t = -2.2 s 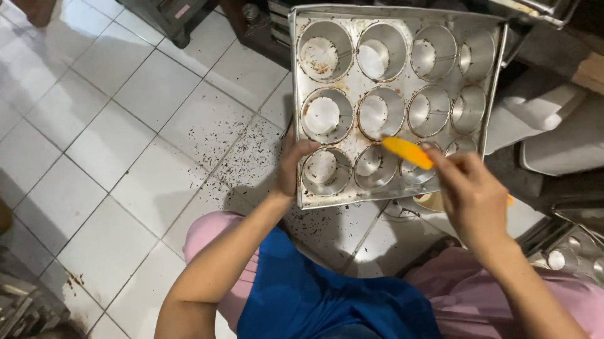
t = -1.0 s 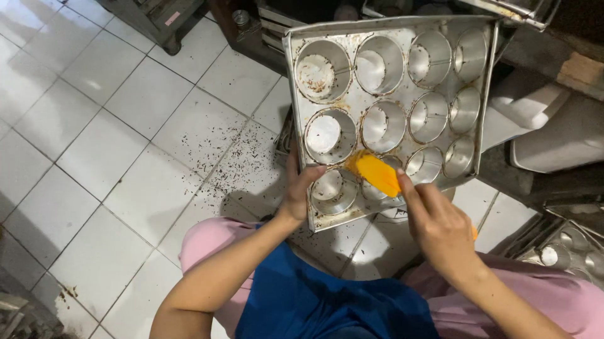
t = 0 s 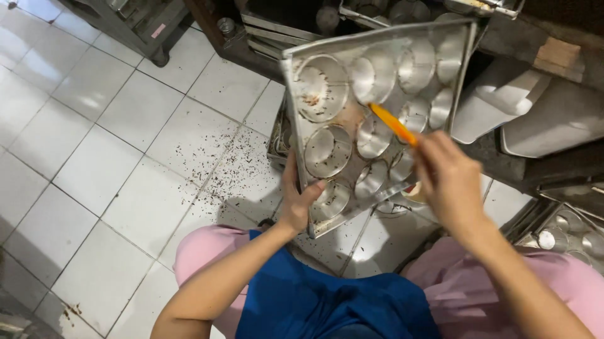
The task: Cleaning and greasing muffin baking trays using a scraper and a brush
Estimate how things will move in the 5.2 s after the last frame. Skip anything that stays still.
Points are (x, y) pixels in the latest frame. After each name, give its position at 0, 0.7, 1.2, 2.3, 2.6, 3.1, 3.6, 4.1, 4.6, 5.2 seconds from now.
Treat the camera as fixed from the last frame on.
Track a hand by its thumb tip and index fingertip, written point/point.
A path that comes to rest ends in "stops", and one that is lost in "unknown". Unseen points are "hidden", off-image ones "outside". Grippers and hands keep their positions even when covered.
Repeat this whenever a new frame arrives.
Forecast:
metal twelve-cup muffin tray: (379, 124) (391, 139) (390, 138) (379, 131) (382, 133) (383, 126) (384, 133) (384, 147) (381, 159) (375, 158)
orange plastic scraper: (411, 137) (440, 129) (443, 125) (398, 141) (395, 145) (462, 123) (435, 124) (430, 119) (420, 137) (429, 134)
left hand: (329, 179)/(308, 136) (316, 180)/(311, 135) (318, 181)/(313, 131) (331, 187)/(303, 149) (330, 190)/(310, 150) (316, 177)/(301, 131) (317, 181)/(307, 128) (319, 178)/(312, 131) (324, 184)/(327, 139) (316, 176)/(319, 133)
right hand: (413, 153)/(410, 143) (430, 132)/(436, 128) (431, 127)/(440, 125) (399, 147)/(394, 150) (387, 150)/(387, 149) (457, 125)/(467, 125) (427, 125)/(435, 127) (418, 121)/(425, 121) (410, 144)/(408, 137) (419, 137)/(418, 128)

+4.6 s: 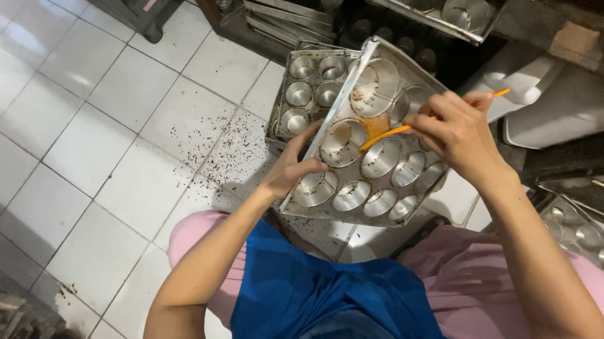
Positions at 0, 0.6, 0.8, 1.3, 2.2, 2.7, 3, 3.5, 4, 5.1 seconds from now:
metal twelve-cup muffin tray: (379, 146) (374, 145) (366, 153) (361, 131) (348, 132) (352, 128) (358, 126) (357, 109) (359, 105) (359, 152)
orange plastic scraper: (420, 123) (430, 119) (405, 136) (442, 141) (365, 191) (349, 181) (338, 176) (351, 183) (397, 179) (395, 121)
left hand: (321, 170)/(324, 124) (313, 163)/(316, 119) (319, 167)/(326, 121) (286, 148)/(299, 102) (303, 135)/(301, 107) (291, 119)/(301, 106) (302, 120)/(310, 104) (301, 128)/(307, 100) (301, 146)/(300, 98) (293, 178)/(293, 134)
right hand: (409, 130)/(408, 123) (418, 123)/(418, 114) (389, 145)/(379, 133) (447, 141)/(446, 130) (363, 194)/(359, 193) (349, 188)/(346, 179) (339, 184)/(338, 178) (352, 187)/(348, 176) (396, 185)/(391, 173) (405, 130)/(403, 114)

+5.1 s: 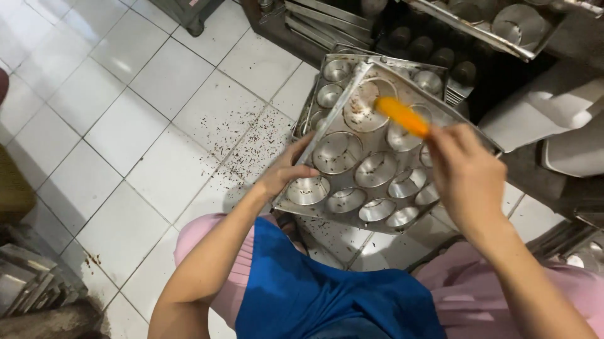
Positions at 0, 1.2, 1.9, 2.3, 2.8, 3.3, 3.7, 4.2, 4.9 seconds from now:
metal twelve-cup muffin tray: (382, 158) (254, 91) (230, 63) (242, 44) (297, 46) (278, 41) (278, 50) (285, 46) (293, 55)
orange plastic scraper: (423, 130) (409, 198) (402, 177) (419, 143) (385, 137) stops
purple-handled pastry brush: (433, 170) (433, 170) (433, 170) (433, 170) (433, 170) (443, 170) (435, 180) (427, 178) (505, 185)
left hand: (312, 178)/(316, 134) (256, 127)/(256, 102) (236, 89)/(219, 64) (170, 88)/(184, 87) (221, 112)/(224, 106) (207, 100)/(209, 89) (204, 102)/(211, 88) (212, 102)/(219, 89) (221, 103)/(229, 97)
right hand: (432, 141)/(432, 123) (422, 203)/(420, 198) (408, 187)/(406, 178) (427, 162)/(424, 141) (439, 109)/(441, 107) (447, 169)/(444, 162) (449, 166)/(451, 169) (421, 180)/(431, 177) (507, 180)/(509, 185)

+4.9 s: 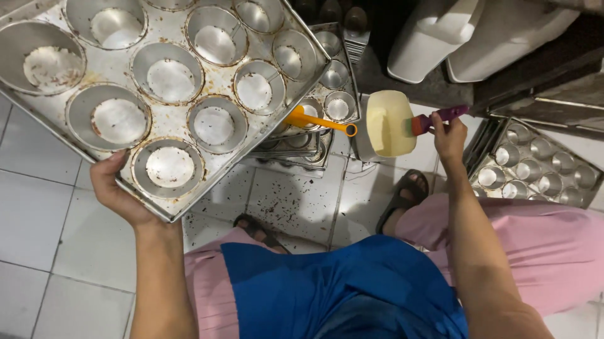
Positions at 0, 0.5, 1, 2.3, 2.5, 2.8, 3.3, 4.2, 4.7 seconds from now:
metal twelve-cup muffin tray: (175, 75) (166, 84) (171, 91) (179, 95) (177, 94) (175, 96) (173, 99) (175, 100) (164, 102)
purple-handled pastry brush: (434, 119) (402, 140) (395, 179) (436, 141) (394, 152) (375, 165) (397, 158) (435, 119) (436, 117)
pale yellow grease tub: (389, 123) (389, 123) (389, 123) (381, 139) (379, 141) stops
left hand: (112, 162)/(119, 150) (110, 162)/(117, 148) (109, 160)/(118, 151) (105, 158)/(115, 142) (109, 157)/(117, 147) (104, 159)/(111, 153) (104, 161)/(112, 156) (103, 160)/(110, 153) (98, 157)/(106, 147)
right hand: (434, 115)/(437, 119) (397, 151)/(392, 135) (403, 190)/(390, 177) (435, 139)/(437, 141) (383, 153)/(387, 149) (371, 172)/(371, 162) (397, 156)/(396, 157) (436, 114)/(436, 115) (432, 114)/(435, 115)

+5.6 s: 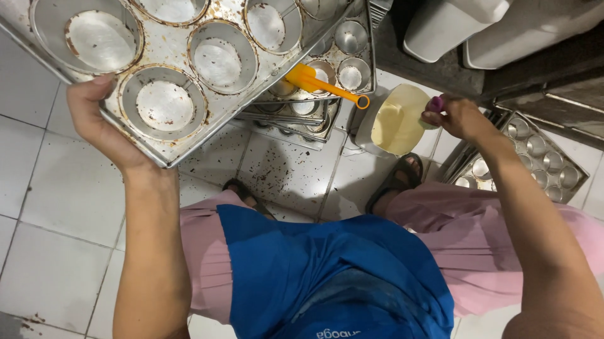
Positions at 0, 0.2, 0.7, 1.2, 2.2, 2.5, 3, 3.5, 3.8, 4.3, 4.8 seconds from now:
metal twelve-cup muffin tray: (175, 38) (173, 37) (171, 38) (174, 39) outside (211, 23) (256, 35) (273, 38) (277, 41) (308, 63) (312, 69)
purple-handled pastry brush: (433, 109) (429, 110) (429, 112) (440, 105) (427, 101) (289, 102) (276, 155) (280, 103) (364, 71) (371, 12) (339, 15)
left hand: (92, 90)/(107, 83) (91, 91)/(104, 79) (89, 91)/(106, 81) (91, 90)/(107, 79) (125, 79)/(124, 50) (152, 110)/(126, 61) (190, 103)/(192, 95) (206, 115)/(201, 70) (206, 119)/(187, 63) (228, 130)/(211, 69) (238, 132)/(217, 72)
right hand: (426, 115)/(431, 113) (424, 117)/(437, 116) (424, 119)/(435, 115) (432, 110)/(436, 112) (450, 103)/(450, 94) (276, 112)/(276, 102) (266, 163)/(262, 153) (260, 106)/(257, 94) (352, 76)/(361, 63) (360, 12)/outside (310, 16)/outside

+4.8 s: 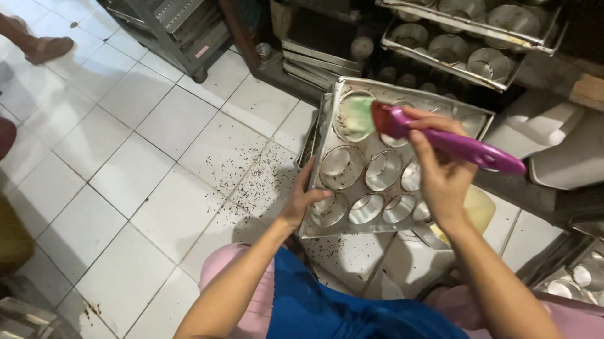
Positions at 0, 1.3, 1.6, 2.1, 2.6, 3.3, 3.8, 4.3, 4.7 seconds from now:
metal twelve-cup muffin tray: (394, 162) (358, 139) (358, 138) (354, 135) (346, 136) (362, 153) (364, 157) (374, 155) (387, 155)
purple-handled pastry brush: (429, 136) (484, 201) (447, 201) (484, 203) (488, 155) (544, 150) (523, 138) (458, 142) (490, 138)
left hand: (328, 196)/(321, 152) (286, 177)/(289, 152) (296, 172)/(281, 147) (276, 177)/(277, 151) (268, 180)/(274, 158) (282, 181)/(283, 148) (283, 187)/(286, 154) (315, 175)/(306, 141) (332, 182)/(327, 143)
right hand: (409, 133)/(415, 121) (472, 193)/(474, 195) (431, 196)/(432, 194) (470, 197)/(470, 195) (499, 150)/(496, 152) (546, 142)/(554, 143) (507, 133)/(510, 132) (446, 144)/(445, 142) (500, 127)/(504, 127)

